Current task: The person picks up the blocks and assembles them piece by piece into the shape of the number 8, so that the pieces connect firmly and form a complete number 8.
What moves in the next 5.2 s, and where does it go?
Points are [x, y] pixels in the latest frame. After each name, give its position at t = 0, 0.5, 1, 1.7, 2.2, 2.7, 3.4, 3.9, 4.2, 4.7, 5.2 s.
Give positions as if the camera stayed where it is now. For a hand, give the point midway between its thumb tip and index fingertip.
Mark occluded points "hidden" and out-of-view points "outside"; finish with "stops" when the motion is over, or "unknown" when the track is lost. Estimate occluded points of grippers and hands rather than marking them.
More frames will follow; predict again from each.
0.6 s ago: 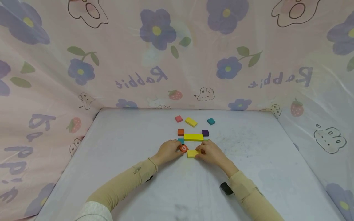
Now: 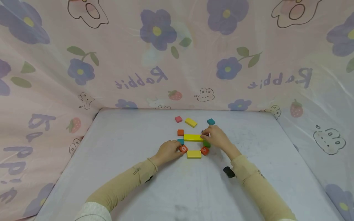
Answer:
teal square block: [211, 122] [210, 121] [210, 123] [207, 123] [203, 125] [201, 127] stops
left hand: [183, 152] [183, 153] [183, 152] [183, 152] [183, 152] [182, 152] [182, 152] [178, 146] [180, 135] [180, 125] [182, 123]
right hand: [203, 137] [212, 123] [215, 124] [211, 126] [208, 128] [207, 129] [207, 131] stops

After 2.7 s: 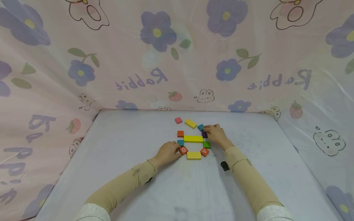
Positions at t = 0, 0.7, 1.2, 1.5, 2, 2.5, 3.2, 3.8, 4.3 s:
pink square block: [178, 120] [178, 120] [178, 120] [178, 120] [178, 120] [179, 121] [182, 124] [184, 128] [184, 127]
left hand: [182, 153] [182, 153] [178, 147] [180, 136] [180, 126] [182, 124] [184, 126] [186, 130] [186, 131]
right hand: [207, 130] [207, 132] [208, 133] [208, 133] [208, 133] [208, 133] [208, 134] [208, 132] [201, 127]

